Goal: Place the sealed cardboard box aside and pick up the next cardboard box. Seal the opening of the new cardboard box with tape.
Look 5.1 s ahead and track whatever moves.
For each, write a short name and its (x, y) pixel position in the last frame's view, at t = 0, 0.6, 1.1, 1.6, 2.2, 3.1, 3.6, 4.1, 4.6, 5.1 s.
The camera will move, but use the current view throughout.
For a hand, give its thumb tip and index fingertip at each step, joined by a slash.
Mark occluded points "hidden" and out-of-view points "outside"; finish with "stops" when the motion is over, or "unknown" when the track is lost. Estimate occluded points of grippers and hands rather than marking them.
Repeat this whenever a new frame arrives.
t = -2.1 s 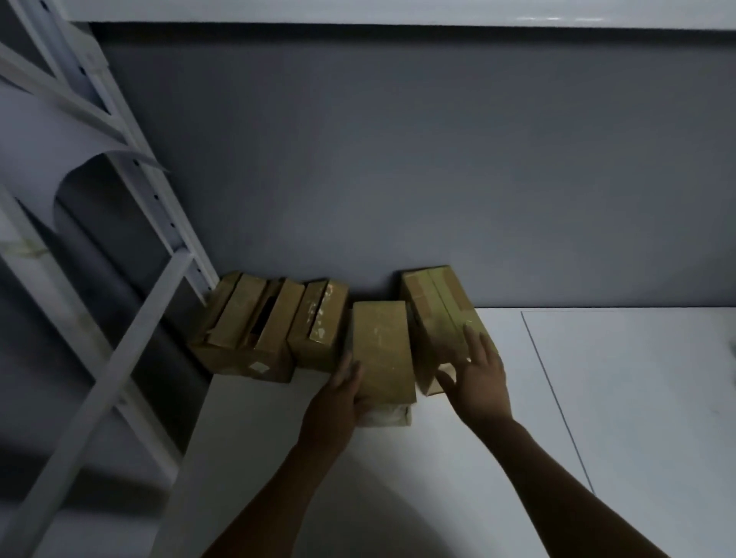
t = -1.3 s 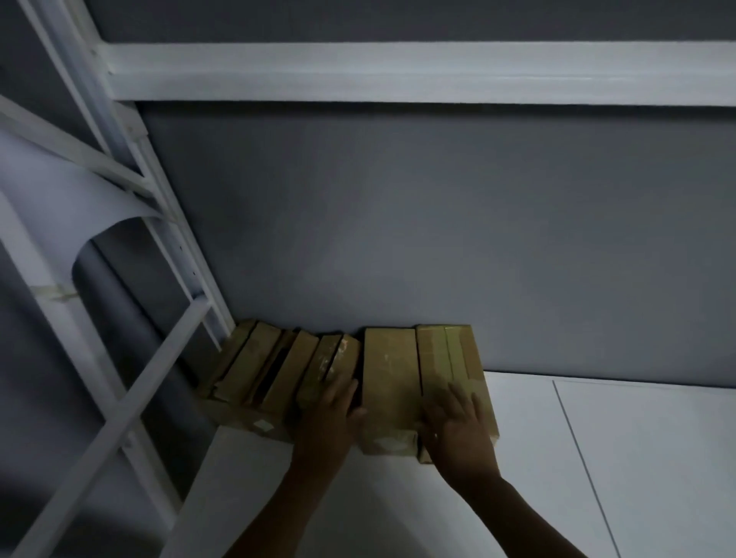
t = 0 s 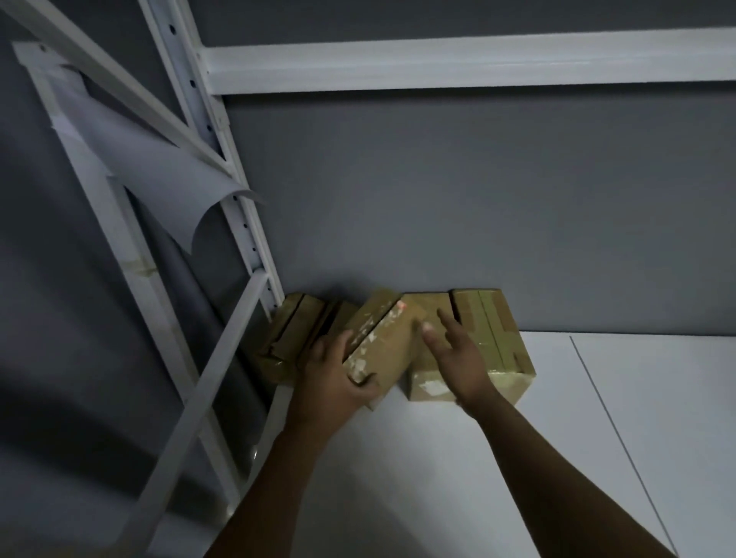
small cardboard box with torn white patches: (377, 343) outside outside outside outside outside outside outside outside outside
left hand: (374, 381)/(350, 333) (633, 478)/(561, 394) outside outside outside outside outside outside outside outside
right hand: (423, 323)/(436, 308) (715, 450)/(690, 448) outside outside outside outside outside outside outside outside

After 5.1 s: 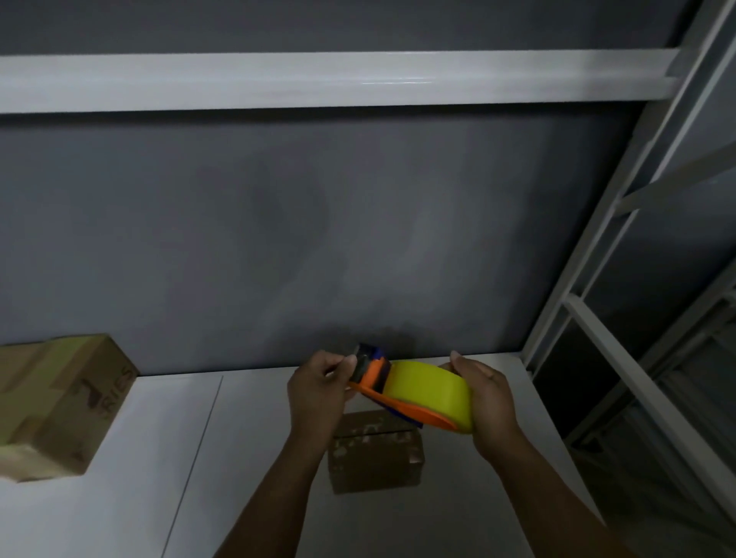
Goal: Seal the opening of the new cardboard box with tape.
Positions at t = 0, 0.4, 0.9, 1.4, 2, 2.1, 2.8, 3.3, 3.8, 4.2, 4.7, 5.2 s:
small cardboard box with torn white patches: (375, 452) (375, 452) (375, 452) (347, 483) (371, 463) stops
blue and orange tape dispenser with yellow roll: (416, 392) (409, 407) (425, 391) (437, 406) (426, 394) (421, 399) (395, 417) (422, 416) (403, 426) (399, 429) stops
left hand: (349, 359)/(351, 366) (357, 367)/(359, 369) (353, 421)/(356, 393) (347, 466)/(335, 420) (339, 385)/(360, 407) (347, 394)/(353, 400) (320, 399)/(325, 410) (311, 420)/(311, 432) (307, 433)/(310, 447) (312, 438)/(313, 448) (323, 438)/(315, 441) (328, 439)/(321, 423)
right hand: (452, 353)/(440, 366) (432, 390)/(412, 410) (444, 399)/(436, 377) (459, 420)/(452, 385) (444, 417)/(441, 377) (442, 422)/(438, 379) (412, 439)/(403, 373) (437, 434)/(417, 374) (407, 444)/(391, 390) (402, 449)/(387, 391) (404, 449)/(386, 392) (394, 459)/(384, 391)

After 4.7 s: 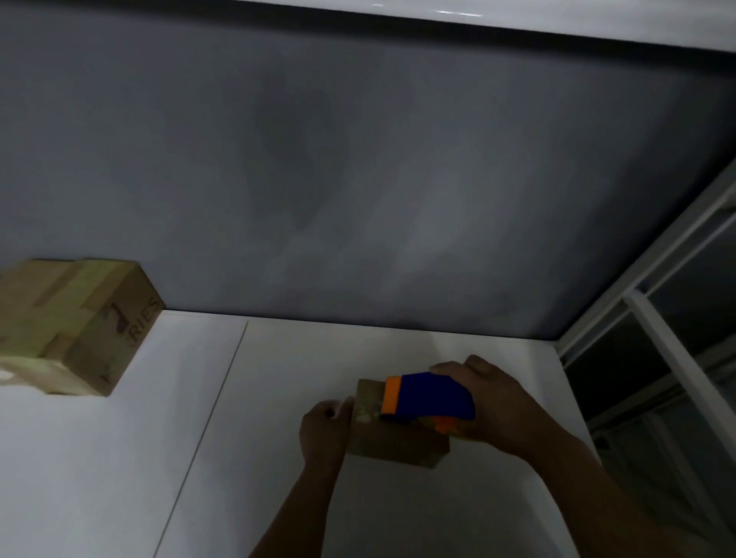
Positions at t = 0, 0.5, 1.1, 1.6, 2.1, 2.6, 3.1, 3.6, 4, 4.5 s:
small cardboard box with torn white patches: (396, 428) (397, 429) (399, 427) (403, 426) (406, 426) (404, 428) (396, 425) (366, 411) stops
blue and orange tape dispenser with yellow roll: (432, 402) (433, 402) (448, 408) (472, 412) (497, 426) (487, 425) (482, 427) (469, 423) (495, 439) (480, 444)
left hand: (350, 397)/(340, 399) (358, 400)/(350, 383) (374, 385)/(370, 369) (382, 383)/(374, 370) (387, 385)/(376, 367) (410, 443)/(408, 410) (406, 446)/(399, 408) (372, 422)/(370, 391) (375, 420)/(372, 391) (417, 412)/(395, 388)
right hand: (441, 424)/(428, 363) (433, 433)/(428, 361) (445, 429)/(434, 373) (470, 430)/(458, 371) (496, 449)/(485, 387) (487, 440)/(475, 389) (481, 446)/(472, 389) (471, 443)/(462, 386) (505, 463)/(491, 407) (479, 467)/(472, 416)

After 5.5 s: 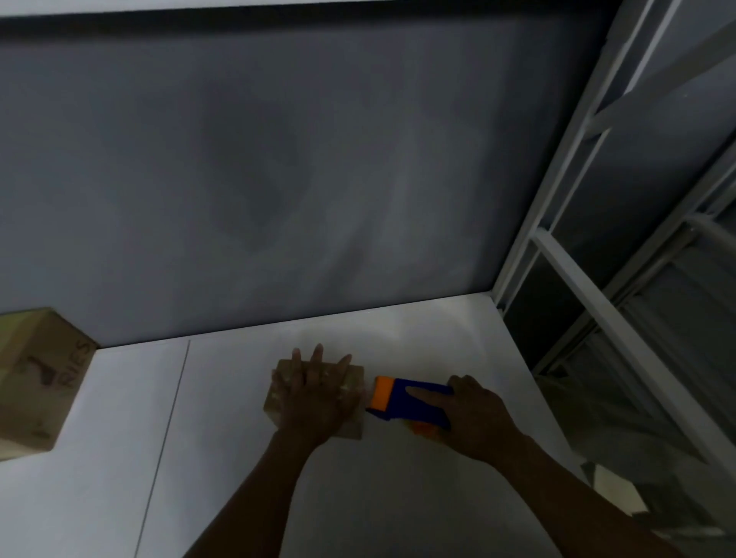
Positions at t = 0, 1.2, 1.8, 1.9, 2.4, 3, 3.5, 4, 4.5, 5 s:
blue and orange tape dispenser with yellow roll: (419, 404) (409, 401) (406, 408) (405, 408) (406, 400) (425, 391) (404, 386) (480, 392) (405, 363) (419, 394)
left hand: (360, 390)/(345, 353) (362, 392)/(347, 349) (361, 389)/(342, 352) (359, 386)/(342, 353) (360, 389)/(341, 354) (356, 391)/(341, 354) (356, 391)/(342, 352) (354, 391)/(343, 361) (362, 389)/(339, 346) (356, 415)/(332, 355)
right hand: (427, 451)/(414, 392) (416, 461)/(401, 414) (399, 418)/(397, 393) (397, 416)/(395, 389) (398, 413)/(388, 375) (459, 443)/(422, 391) (422, 420)/(390, 382) (441, 396)/(447, 382) (411, 378)/(428, 330) (420, 392)/(439, 386)

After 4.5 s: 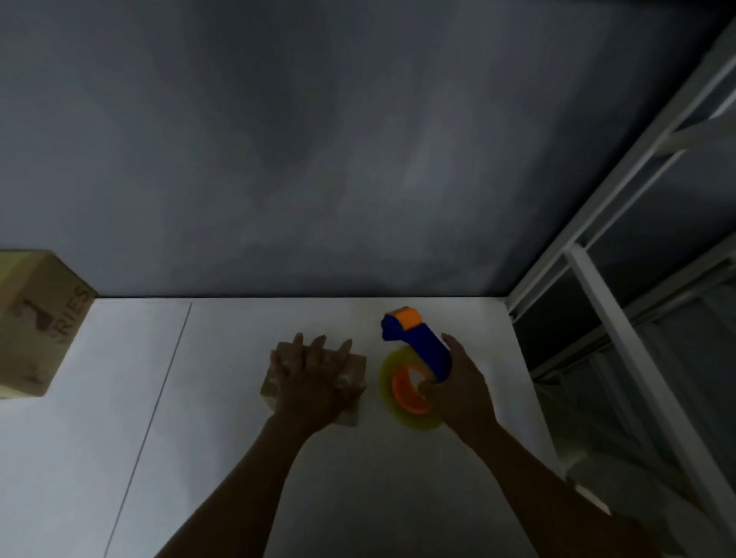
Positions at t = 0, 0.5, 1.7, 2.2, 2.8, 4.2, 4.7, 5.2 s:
small cardboard box with torn white patches: (316, 383) (314, 394) (309, 393) (311, 399) (325, 367) (332, 366) stops
blue and orange tape dispenser with yellow roll: (416, 370) (422, 399) (426, 402) (426, 402) (426, 402) (391, 355) (405, 361) (403, 382)
left hand: (366, 389)/(346, 336) (356, 411)/(338, 345) (343, 408)/(316, 364) (308, 379)/(310, 353) (321, 399)/(318, 356) (370, 342)/(367, 322) (358, 327)/(366, 318) (331, 327)/(335, 327)
right hand: (417, 382)/(441, 335) (422, 394)/(440, 389) (353, 393)/(355, 370) (338, 391)/(331, 368) (335, 395)/(338, 355) (391, 395)/(399, 334) (447, 319)/(409, 327) (424, 344)/(428, 311)

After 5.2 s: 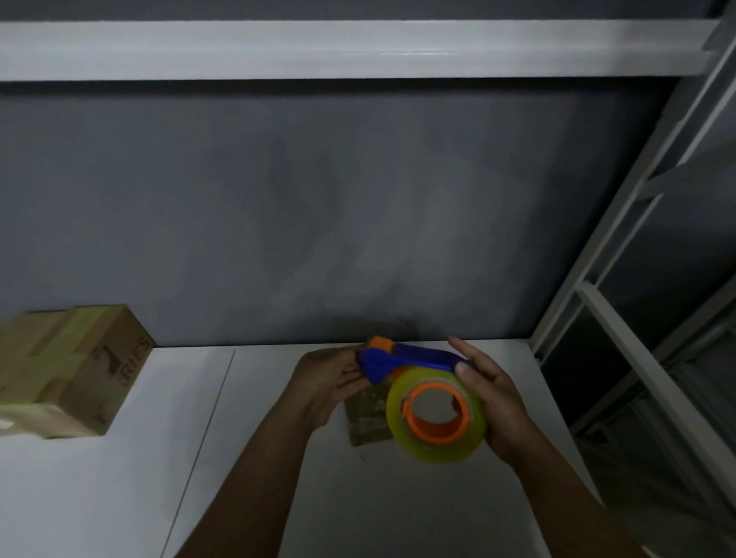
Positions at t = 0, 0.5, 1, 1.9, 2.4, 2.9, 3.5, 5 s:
small cardboard box with torn white patches: (369, 406) (369, 406) (369, 406) (369, 406) (369, 406) (369, 406) (355, 382) (361, 379)
blue and orange tape dispenser with yellow roll: (430, 402) (423, 395) (418, 404) (433, 392) (432, 398) (430, 403) (418, 408) (437, 419)
left hand: (364, 356)/(367, 357) (346, 367)/(348, 373) (353, 377)/(348, 391) (342, 399)/(338, 413) (340, 406)/(343, 417) (340, 413)/(344, 427) (340, 412)/(335, 398) (371, 404)/(355, 370)
right hand: (447, 367)/(449, 340) (432, 416)/(435, 368) (422, 439)/(420, 371) (446, 408)/(423, 360) (447, 412)/(423, 365) (447, 419)/(422, 371) (428, 431)/(417, 377) (440, 448)/(429, 394)

